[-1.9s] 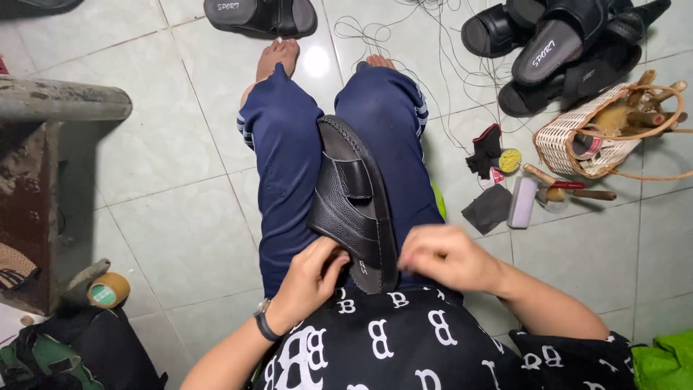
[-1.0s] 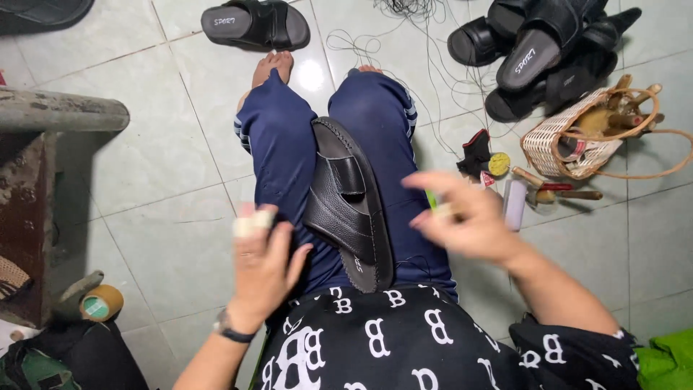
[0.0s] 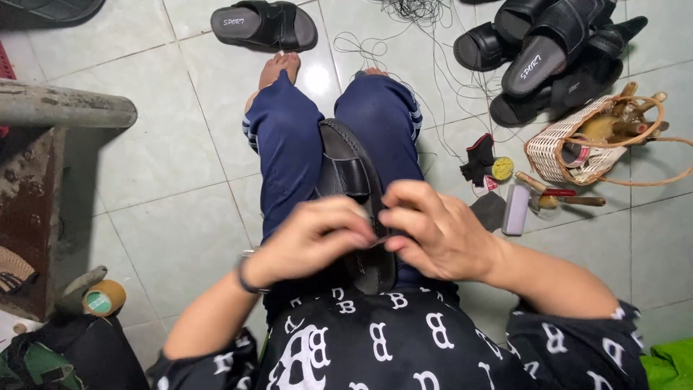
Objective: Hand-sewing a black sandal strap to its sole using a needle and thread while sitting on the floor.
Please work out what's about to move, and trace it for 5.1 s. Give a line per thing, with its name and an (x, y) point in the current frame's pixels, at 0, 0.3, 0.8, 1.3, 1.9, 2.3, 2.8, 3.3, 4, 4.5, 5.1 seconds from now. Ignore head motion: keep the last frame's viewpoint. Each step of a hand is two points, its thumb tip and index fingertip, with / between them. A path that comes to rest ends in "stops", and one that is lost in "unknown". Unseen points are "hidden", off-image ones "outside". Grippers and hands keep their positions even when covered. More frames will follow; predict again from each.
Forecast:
black leather sandal: (357, 204) (357, 204) (347, 192) (340, 183) (343, 185) (339, 176) (345, 195) (352, 189) (356, 186) (357, 193) (361, 192)
wooden-handled awl: (416, 212) (405, 212) (394, 205) (391, 204) (384, 209) (390, 212) (397, 216) (398, 205) (404, 218) (412, 213) (411, 206)
sewing needle with black thread: (379, 241) hidden hidden hidden (363, 207) (395, 211) (400, 195) (407, 171) (420, 181) (406, 201) (388, 210)
left hand: (349, 237)/(353, 235) (226, 186)/(217, 167) (375, 263)/(365, 184) (355, 205)/(350, 192) (344, 205)/(341, 188) (331, 194)/(345, 173) (347, 267)/(343, 252) (347, 242)/(351, 219) (350, 227)/(357, 208) (347, 229)/(360, 196) (346, 241)/(362, 217)
right hand: (392, 243)/(381, 209) (406, 215)/(381, 203) (392, 213)/(370, 199) (382, 214)/(372, 199) (371, 212)/(369, 197) (451, 235)/(409, 203) (384, 218)/(379, 226) (386, 197)/(380, 198) (410, 183)/(404, 192) (390, 209)/(381, 203) (389, 211)/(389, 213)

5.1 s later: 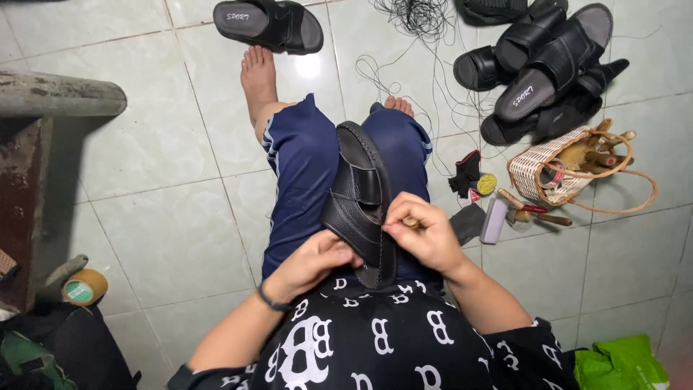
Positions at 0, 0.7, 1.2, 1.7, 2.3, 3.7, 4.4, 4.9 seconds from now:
black leather sandal: (362, 205) (350, 193) stops
wooden-handled awl: (410, 222) hidden hidden (417, 217) (406, 206) (402, 209) hidden hidden
sewing needle with black thread: (388, 224) (140, 160) (286, 200) (407, 234) hidden hidden hidden (342, 225)
left hand: (345, 253)/(361, 229) (148, 161)/(141, 142) (341, 224)/(348, 240) (369, 230)/(371, 216) (365, 224)/(355, 194) (362, 230)/(362, 228) (355, 215)/(360, 184) (355, 246)/(359, 184)
right hand: (388, 225)/(388, 227) (565, 199)/(589, 196) (394, 206)/(372, 191) (389, 234)/(384, 198) (408, 211)/(385, 196) (390, 215)/(383, 199) (393, 224)/(384, 216) (377, 226)/(367, 220)

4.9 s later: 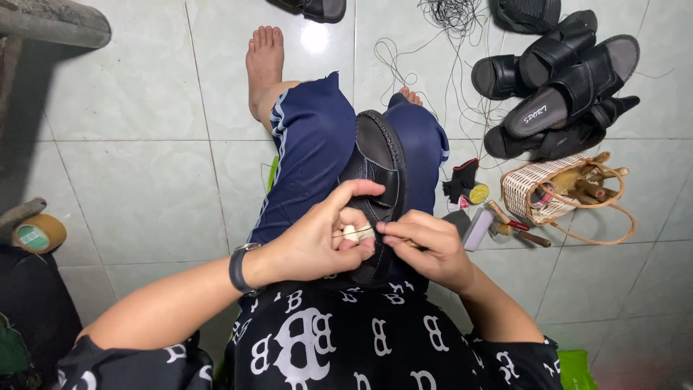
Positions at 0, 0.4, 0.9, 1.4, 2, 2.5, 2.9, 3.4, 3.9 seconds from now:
black leather sandal: (374, 195) (363, 192) (372, 195) (374, 198) (370, 197) (366, 196) (371, 203) (370, 201) (358, 198)
wooden-handled awl: hidden hidden hidden hidden (423, 217) (432, 223) (427, 224) (421, 228) (429, 237)
sewing needle with black thread: (355, 232) (198, 165) (414, 235) (420, 241) (417, 226) hidden hidden hidden (294, 177)
left hand: (367, 257)/(382, 191) (232, 100)/(219, 108) (374, 244)/(385, 254) (379, 253)/(358, 222) (362, 183)/(371, 194) (203, 136)/(160, 85) (383, 241)/(383, 186) (381, 242)/(387, 187) (265, 159)/(270, 155)
right hand: (390, 239)/(382, 231) (638, 239)/(642, 220) (411, 210)/(400, 189) (410, 217)/(397, 194) (415, 204)/(395, 187) (424, 232)/(408, 211) (427, 228)/(402, 208) (415, 230)/(398, 204) (608, 220)/(627, 186)

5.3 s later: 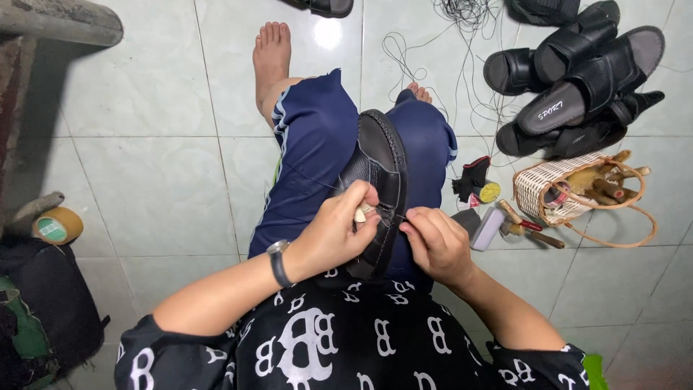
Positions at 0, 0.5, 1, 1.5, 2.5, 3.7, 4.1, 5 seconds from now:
wooden-handled awl: (420, 226) hidden hidden hidden hidden (434, 209) (424, 211) (419, 215)
sewing needle with black thread: (374, 211) (375, 220) (376, 229) (382, 234) hidden hidden hidden (374, 203)
left hand: (381, 219)/(380, 204) (381, 223)/(398, 200) (347, 253)/(373, 193) (383, 252)/(396, 189) (382, 223)/(379, 234) (404, 173)/(417, 162) (402, 196)/(406, 178) (376, 228)/(382, 199)
right hand: (403, 223)/(407, 208) (462, 244)/(433, 212) (394, 230)/(387, 231) (394, 231)/(389, 226) (416, 214)/(400, 190) (429, 215)/(413, 192) (421, 214)/(404, 191) (413, 220)/(406, 201)

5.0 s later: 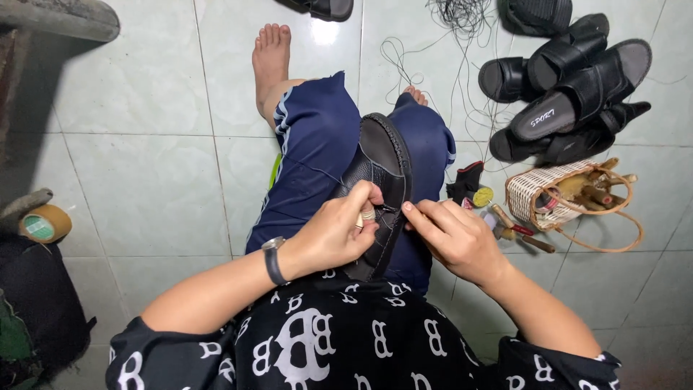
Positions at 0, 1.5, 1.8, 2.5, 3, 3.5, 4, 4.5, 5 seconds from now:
wooden-handled awl: (418, 219) hidden hidden (424, 213) (439, 223) (436, 212) hidden hidden hidden
sewing needle with black thread: (374, 207) (380, 235) (226, 108) (413, 229) (234, 140) hidden hidden hidden (387, 215)
left hand: (374, 231)/(381, 203) (385, 246)/(392, 199) (244, 106)/(222, 112) (356, 155)/(364, 173) (215, 122)/(217, 120) (390, 224)/(386, 178) (395, 234)/(397, 181) (388, 218)/(370, 213) (379, 235)/(388, 234)
right hand: (411, 224)/(405, 205) (400, 234)/(396, 230) (573, 215)/(609, 175) (415, 205)/(399, 179) (431, 225)/(423, 209) (426, 218)/(407, 195) (420, 213)/(395, 192) (417, 204)/(410, 193) (412, 204)/(404, 194)

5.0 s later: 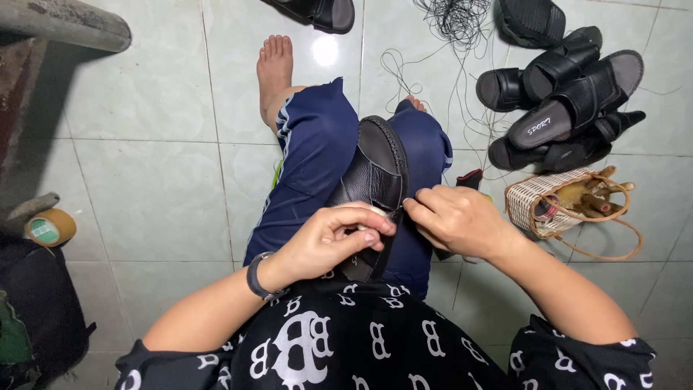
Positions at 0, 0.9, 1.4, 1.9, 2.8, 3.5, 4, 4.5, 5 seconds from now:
wooden-handled awl: hidden hidden (439, 233) hidden hidden (467, 236) (422, 215) (428, 217) hidden
sewing needle with black thread: (388, 217) (404, 229) (396, 223) (251, 134) (341, 172) hidden hidden (378, 214) (389, 255)
left hand: (380, 237)/(389, 235) (378, 230)/(378, 188) (329, 237)/(342, 185) (230, 140)/(229, 138) (326, 139)/(327, 170) (402, 244)/(409, 178) (380, 237)/(372, 225) (382, 224)/(378, 205) (356, 233)/(387, 216)
right hand: (414, 207)/(406, 197) (417, 236)/(408, 230) (412, 227)/(403, 227) (552, 207)/(546, 183) (416, 209)/(406, 185) (420, 215)/(413, 201) (408, 216)/(387, 198) (415, 219)/(409, 204) (410, 267)/(389, 252)

